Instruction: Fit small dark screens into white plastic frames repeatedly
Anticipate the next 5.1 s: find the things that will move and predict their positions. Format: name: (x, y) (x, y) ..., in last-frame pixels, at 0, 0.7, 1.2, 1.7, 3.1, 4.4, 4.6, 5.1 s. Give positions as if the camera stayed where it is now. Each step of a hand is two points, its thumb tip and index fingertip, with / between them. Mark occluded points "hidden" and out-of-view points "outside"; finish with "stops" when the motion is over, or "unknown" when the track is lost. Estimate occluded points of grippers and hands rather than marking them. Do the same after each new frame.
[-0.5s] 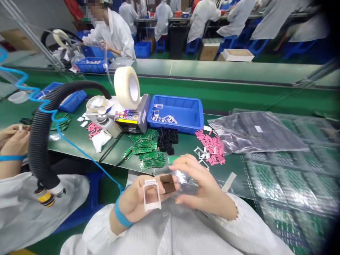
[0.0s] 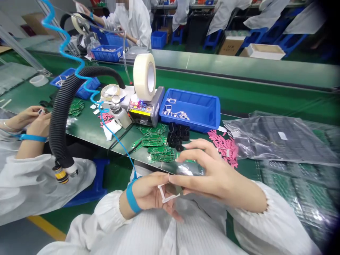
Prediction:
white plastic frame: (169, 192) (173, 202) (176, 183) (171, 171) (162, 173) (168, 165) (174, 171) (173, 171)
small dark screen: (174, 188) (175, 200) (176, 183) (171, 171) (162, 173) hidden hidden hidden
small white backing sheet: (230, 128) (230, 128) (225, 128) (217, 138) (172, 162) (170, 162) (175, 167) (175, 168)
left hand: (169, 174)/(181, 193) (177, 187)/(184, 202) (171, 178)/(182, 177) (164, 164)/(179, 167) (156, 168)/(169, 169) (166, 165)/(171, 160) (168, 161)/(176, 164) (168, 162)/(178, 166)
right hand: (184, 184)/(172, 177) (179, 204)/(166, 197) (223, 126)/(225, 123) (220, 136)/(219, 134) (184, 169)/(185, 175) (167, 171)/(164, 165) (192, 153)/(188, 148) (213, 135)/(212, 138)

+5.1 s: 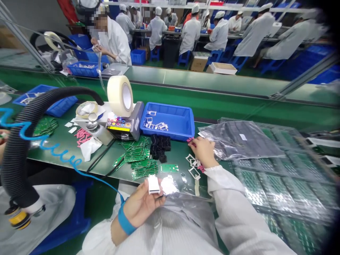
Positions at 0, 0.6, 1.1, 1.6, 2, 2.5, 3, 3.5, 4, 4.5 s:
white plastic frame: (154, 186) (148, 189) (130, 183) (126, 186) (61, 204) (51, 211) (105, 180) (113, 183) (118, 178) (135, 200)
small dark screen: hidden hidden hidden hidden (61, 203) (82, 192) (105, 180) (113, 183) (118, 177) hidden
small white backing sheet: (154, 183) (148, 188) (130, 183) hidden hidden hidden hidden hidden hidden hidden
pink connector strip: (190, 141) (152, 195) (136, 188) hidden hidden hidden hidden hidden hidden hidden
left hand: (148, 178)/(159, 180) (143, 186)/(154, 179) (123, 184)/(134, 174) (124, 204)/(133, 190) (62, 203)/(63, 199) (42, 213)/(37, 205) (99, 181)/(104, 175) (105, 184)/(118, 171) (112, 177)/(118, 169) (131, 203)/(141, 187)
right hand: (190, 142)/(190, 145) (154, 188)/(158, 194) (132, 201)/(135, 178) (128, 198)/(128, 193) (123, 144)/(124, 149) (127, 134)/(128, 135) (102, 195)/(107, 200) (118, 179)/(121, 186) (122, 173)/(123, 171) (137, 199)/(132, 195)

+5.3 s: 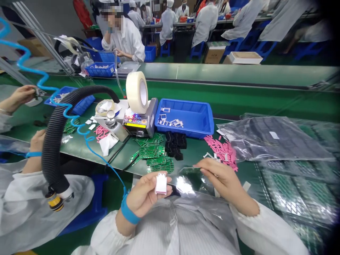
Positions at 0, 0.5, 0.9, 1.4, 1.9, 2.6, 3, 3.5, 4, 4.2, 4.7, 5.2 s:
white plastic frame: (161, 184) (155, 189) hidden hidden hidden (177, 120) (194, 116) (168, 191) (147, 200) (131, 197) (57, 211) (117, 207)
green circuit board: (190, 171) (156, 195) (158, 192) (154, 156) (222, 94) (250, 101) (250, 101) (250, 101) (250, 101) hidden hidden hidden
small dark screen: hidden hidden hidden hidden hidden hidden hidden hidden (195, 145) (176, 144) (67, 209) (115, 210)
left hand: (158, 177)/(165, 173) (154, 185)/(161, 185) (155, 188)/(162, 185) (163, 165)/(165, 157) (140, 169)/(140, 166) (154, 170)/(154, 168) (156, 171)/(159, 168) (169, 188)/(169, 181) (150, 193)/(148, 195) (129, 188)/(128, 195) (63, 202)/(67, 205) (108, 201)/(123, 193)
right hand: (199, 169)/(190, 170) (162, 177)/(164, 177) (159, 177)/(160, 178) (166, 174)/(162, 167) (217, 97)/(219, 97) (176, 126)/(176, 123) (192, 120)/(191, 121) (182, 161)/(181, 159) (191, 143)/(195, 147) (171, 146)/(173, 148) (61, 211)/(66, 211) (115, 211)/(109, 204)

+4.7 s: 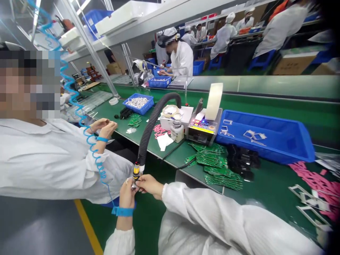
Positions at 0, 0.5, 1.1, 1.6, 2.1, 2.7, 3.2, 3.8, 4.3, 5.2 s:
white plastic frame: (129, 182) (184, 200) (244, 208) (276, 222) (280, 232) (243, 194) (248, 201) (256, 208) (274, 222) (231, 182)
small dark screen: (135, 183) (198, 198) (267, 205) (277, 203) (275, 207) (255, 188) (259, 196) (269, 198) (271, 201) (246, 177)
left hand: (134, 177)/(134, 180) (179, 190)/(187, 190) (235, 199)/(251, 208) (270, 215)/(283, 225) (282, 234)/(291, 236) (236, 182)/(250, 195) (238, 187)/(253, 200) (243, 195)/(267, 214) (277, 227)/(289, 228) (217, 168)/(239, 181)
right hand: (133, 183)/(133, 185) (198, 199)/(191, 191) (264, 198)/(255, 191) (280, 197)/(281, 202) (279, 198)/(279, 206) (267, 202)/(271, 213) (257, 197)/(251, 187) (274, 201)/(273, 194) (272, 193)/(275, 200) (262, 200)/(262, 199)

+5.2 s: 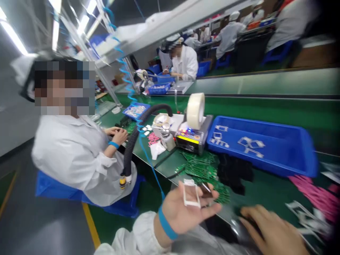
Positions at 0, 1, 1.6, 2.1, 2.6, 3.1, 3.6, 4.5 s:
white plastic frame: (191, 194) (213, 206) (220, 219) (220, 213) (214, 208) (213, 210) (212, 208) (216, 210)
small dark screen: (206, 190) (234, 209) (221, 219) (221, 214) (214, 208) (213, 210) (212, 208) (216, 210)
left hand: (181, 180)/(200, 193) (201, 189)/(225, 204) (209, 207)/(232, 218) (206, 202)/(226, 206) (204, 200)/(217, 199) (204, 198)/(216, 200) (204, 196)/(216, 201) (209, 199)/(222, 204)
right hand: (239, 214)/(240, 213) (243, 214)/(241, 202) (227, 228)/(229, 214) (225, 219)/(220, 202) outside/(316, 200) (327, 184)/outside (319, 178)/(332, 175) (325, 190)/(321, 183)

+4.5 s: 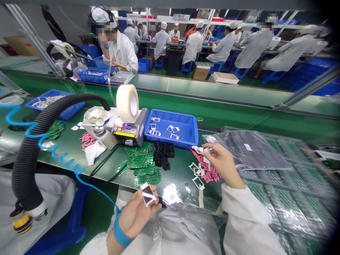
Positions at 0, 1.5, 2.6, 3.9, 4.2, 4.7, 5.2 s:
white plastic frame: (148, 195) (135, 205) (141, 194) (149, 186) (151, 185) (153, 194) (147, 192)
small dark screen: (148, 195) (135, 205) (141, 193) hidden hidden hidden hidden
small white backing sheet: (205, 150) (153, 196) (154, 184) (150, 183) (152, 183) (152, 192) (146, 190)
left hand: (142, 188)/(153, 187) (127, 196)/(145, 202) (133, 185)/(148, 189) (149, 190)/(153, 179) (151, 186)/(155, 181) (145, 194)/(157, 183) (137, 187)/(154, 185)
right hand: (201, 152)/(200, 148) (152, 211)/(151, 190) (169, 189)/(167, 185) (153, 187)/(150, 186) (150, 194)/(149, 186) (196, 155)/(196, 155) (199, 157)/(198, 158)

